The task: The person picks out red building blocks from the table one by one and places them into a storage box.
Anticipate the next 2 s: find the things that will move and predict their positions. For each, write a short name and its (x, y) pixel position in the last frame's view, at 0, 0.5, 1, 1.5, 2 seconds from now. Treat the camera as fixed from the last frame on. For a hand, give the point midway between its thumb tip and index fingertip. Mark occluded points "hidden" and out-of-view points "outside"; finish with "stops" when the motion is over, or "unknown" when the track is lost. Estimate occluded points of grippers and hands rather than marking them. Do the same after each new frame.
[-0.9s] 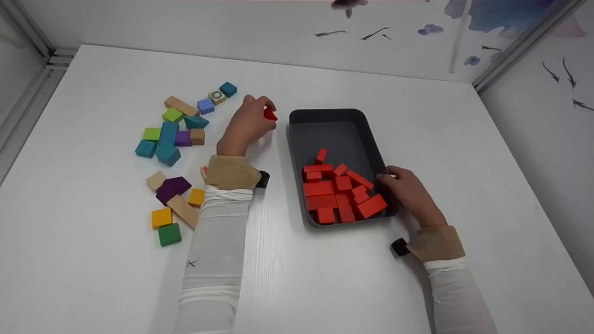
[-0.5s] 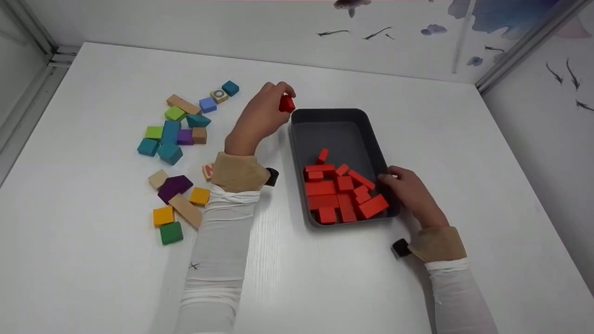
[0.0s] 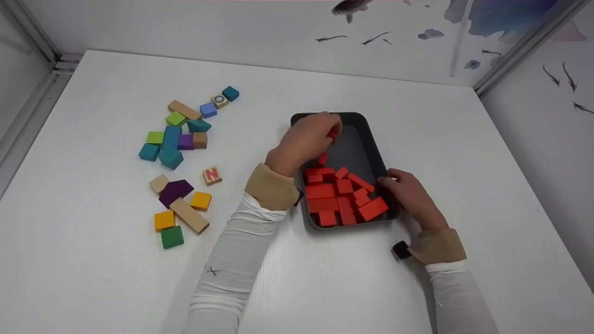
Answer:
red building block: (329, 139) (340, 149) (335, 155) stops
left hand: (336, 136) (345, 154) (338, 163) (337, 163) (336, 157)

